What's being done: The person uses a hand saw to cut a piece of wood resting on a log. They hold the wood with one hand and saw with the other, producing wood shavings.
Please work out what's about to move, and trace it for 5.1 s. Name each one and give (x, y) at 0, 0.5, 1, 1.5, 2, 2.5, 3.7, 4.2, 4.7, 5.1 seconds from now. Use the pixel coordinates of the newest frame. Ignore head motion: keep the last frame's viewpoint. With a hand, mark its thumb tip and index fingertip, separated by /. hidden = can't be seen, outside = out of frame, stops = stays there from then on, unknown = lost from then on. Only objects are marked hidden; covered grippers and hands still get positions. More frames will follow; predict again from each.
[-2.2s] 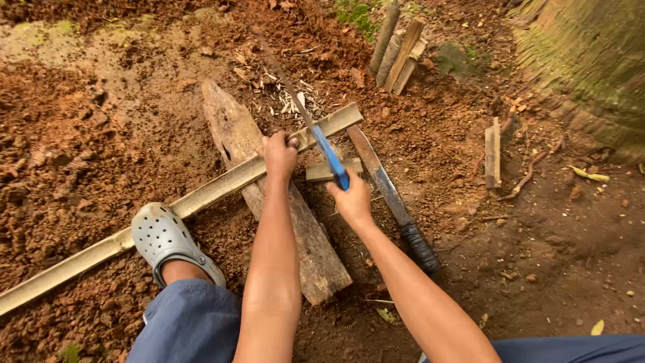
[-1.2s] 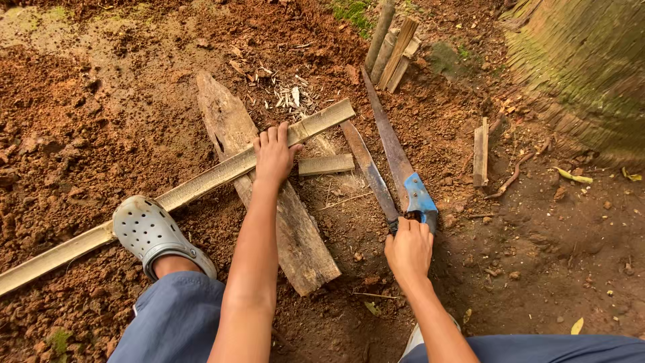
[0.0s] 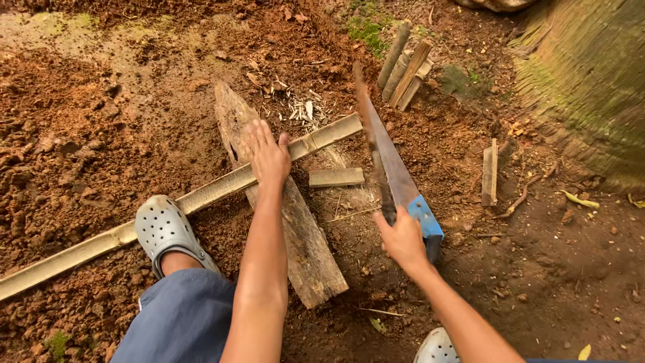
blue-handled hand saw: (402, 184) (402, 184) (402, 184) (402, 184) (402, 184) (402, 184) (402, 184) (402, 184) (398, 182) (387, 166)
black-handled machete: (379, 166) (327, 126) (342, 138) (517, 15) (361, 66) (410, 106) (396, 97) (389, 182) (362, 179) (362, 179)
left hand: (284, 130)/(258, 119) (283, 142)/(264, 122) (283, 143)/(257, 126) (285, 148)/(259, 132) (287, 159)/(279, 151) (303, 169)/(295, 151) (287, 147)/(269, 132) (297, 149)/(283, 133) (298, 153)/(286, 134) (293, 154)/(281, 135)
right hand: (373, 210)/(381, 217) (338, 184)/(352, 188) (349, 178)/(365, 183) (417, 65)/(410, 84) (361, 136)/(367, 144) (390, 168)/(394, 175) (386, 162)/(387, 178) (380, 207)/(389, 213) (410, 238)/(421, 227) (394, 216)/(401, 211)

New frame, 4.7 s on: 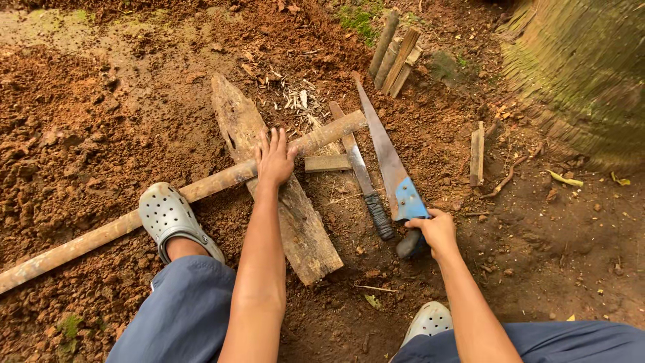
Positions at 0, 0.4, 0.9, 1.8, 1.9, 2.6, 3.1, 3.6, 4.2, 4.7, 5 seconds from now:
long split bamboo strip: (198, 190) (194, 189) (195, 194) (194, 190) (194, 189) (193, 192) (192, 187) (191, 187) (193, 187) (190, 190) (191, 208)
blue-handled hand saw: (393, 169) (360, 152) (303, 154) (313, 154) (316, 152) (292, 116) (300, 124) (307, 126) (338, 169) (364, 192) (453, 313)
left hand: (293, 145)/(281, 127) (289, 146)/(276, 128) (290, 146)/(277, 129) (291, 146)/(285, 130) (291, 146)/(285, 130) (290, 147)/(286, 130) (291, 148)/(286, 131) (292, 148)/(286, 130) (293, 148)/(286, 129) (299, 155)/(283, 137) (292, 155)/(286, 155)
right hand: (408, 224)/(419, 214) (389, 202)/(397, 198) (354, 207)/(362, 200) (362, 219)/(370, 209) (364, 218)/(372, 211) (327, 158)/(334, 156) (329, 168)/(336, 165) (331, 171)/(338, 167) (358, 227)/(369, 218) (358, 220)/(370, 197) (385, 215)/(387, 219)

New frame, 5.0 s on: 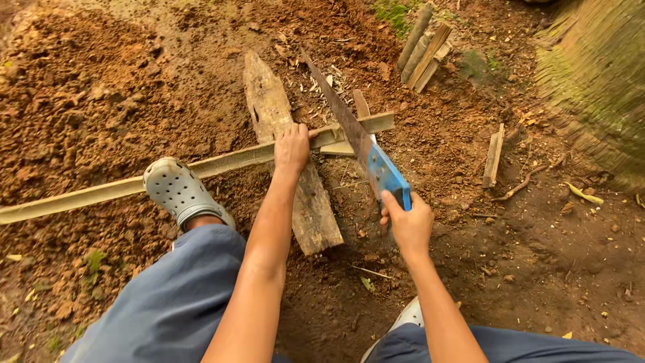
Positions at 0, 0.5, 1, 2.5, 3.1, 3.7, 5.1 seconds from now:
long split bamboo strip: (207, 167) (206, 204) (187, 239) (127, 289) (156, 281) (230, 254) (239, 231)
blue-handled hand saw: (365, 147) (394, 178) (379, 168) (332, 215) (339, 245) (365, 208) (360, 172)
left hand: (307, 132)/(301, 132) (318, 128)/(310, 132) (300, 137)/(304, 125) (264, 170)/(253, 180) (284, 178)/(273, 188) (341, 183)/(326, 176) (320, 161)/(303, 149)
right hand: (384, 193)/(387, 199) (416, 232)/(413, 235) (413, 226)/(413, 236) (384, 301)/(398, 308) (379, 321)/(395, 330) (384, 267)/(398, 278) (384, 230)/(396, 239)

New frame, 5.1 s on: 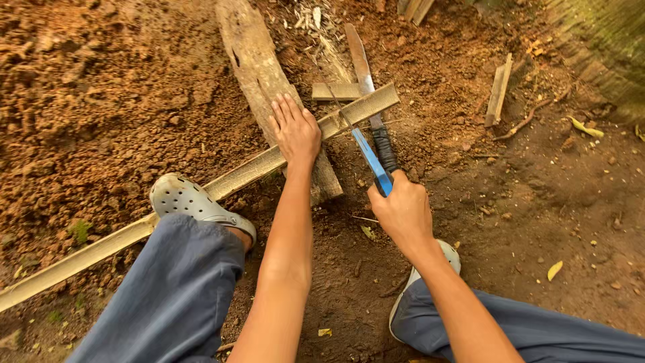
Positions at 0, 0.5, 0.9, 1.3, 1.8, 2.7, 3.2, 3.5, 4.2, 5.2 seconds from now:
long split bamboo strip: (220, 189) (224, 184) (219, 184) (219, 180) (200, 171) (129, 150) (145, 211) (148, 204) (157, 189) (186, 186)
blue-handled hand saw: (351, 125) (349, 128) (355, 141) (350, 129) (337, 107) (351, 83) (272, 123) (275, 126) (272, 117) (316, 117)
left hand: (306, 112)/(287, 97) (309, 112)/(296, 92) (325, 124)/(320, 121) (322, 120)/(320, 122) (300, 110)/(302, 103) (238, 95)/(218, 114) (203, 155)/(186, 162) (255, 134)/(227, 119) (257, 131)/(239, 121) (294, 117)/(291, 108)
right hand: (375, 189)/(387, 198) (369, 187)/(380, 195) (370, 198)/(380, 206) (369, 194)/(379, 201) (356, 177)/(366, 186) (371, 159)/(373, 158) (306, 183)/(320, 192) (308, 180)/(322, 182) (301, 173)/(312, 179) (341, 177)/(351, 186)

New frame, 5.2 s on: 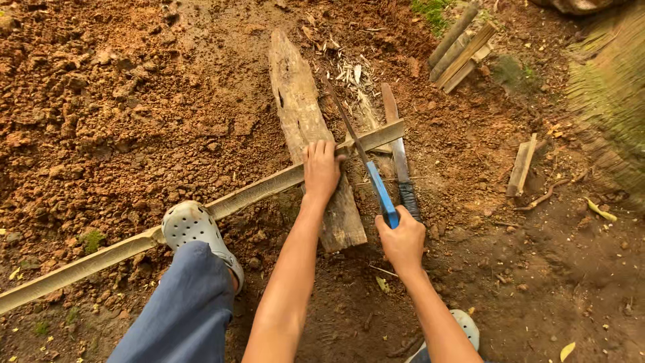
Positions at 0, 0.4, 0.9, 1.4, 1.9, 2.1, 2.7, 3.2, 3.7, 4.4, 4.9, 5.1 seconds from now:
long split bamboo strip: (224, 206) (222, 201) (230, 198) (232, 198) (238, 195) (237, 197) (235, 211) (231, 208) (228, 197) (234, 197) stops
blue-handled hand saw: (363, 155) (357, 144) (364, 148) (372, 158) (374, 153) (369, 135) (371, 166) (375, 160) (421, 154) (378, 157) (375, 151) (370, 154)
left hand: (336, 152)/(334, 143) (333, 141)/(326, 127) (337, 137)/(326, 116) (342, 134)/(328, 114) (345, 131)/(329, 111) (343, 133)/(325, 114) (346, 143)/(328, 121) (346, 135)/(327, 116) (343, 144)/(337, 144) (335, 135)/(317, 118) stops
right hand: (381, 216)/(391, 226) (380, 216)/(389, 222) (383, 214)/(393, 218) (386, 213)/(396, 214) (384, 211)/(395, 223) (395, 200)/(402, 210) (378, 224)/(391, 231) (384, 219)/(393, 229) (425, 222)/(427, 229) (405, 217)/(412, 226) (397, 214)/(403, 224) (390, 210)/(398, 220)

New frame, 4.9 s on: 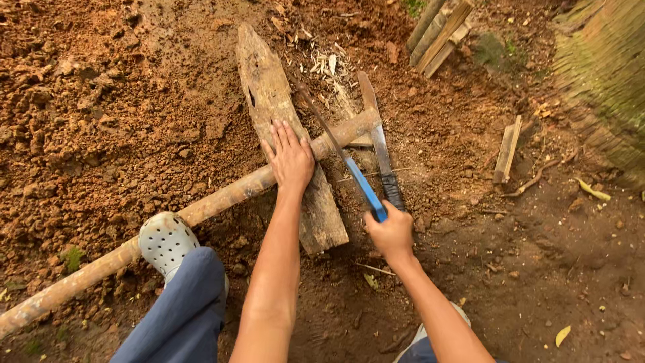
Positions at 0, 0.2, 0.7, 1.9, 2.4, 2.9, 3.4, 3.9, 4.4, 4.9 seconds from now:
blue-handled hand saw: (342, 153) (337, 157) (324, 135) (333, 144) (337, 164) (345, 167) (348, 185) (341, 172) (342, 166) (344, 178)
left hand: (302, 140)/(284, 124) (301, 139)/(281, 124) (298, 141)/(281, 124) (294, 142)/(276, 124) (294, 142)/(275, 125) (294, 142)/(277, 124) (303, 143)/(297, 118) (305, 142)/(295, 120) (308, 140)/(293, 121) (312, 143)/(296, 125)
right hand: (369, 215)/(376, 224) (362, 211)/(370, 221) (350, 193)/(361, 196) (362, 205)/(368, 209) (360, 229)/(368, 200) (366, 218)/(371, 195) (370, 236)/(373, 210) (362, 217)/(365, 195) (365, 217)/(368, 195) (362, 226)/(367, 204)

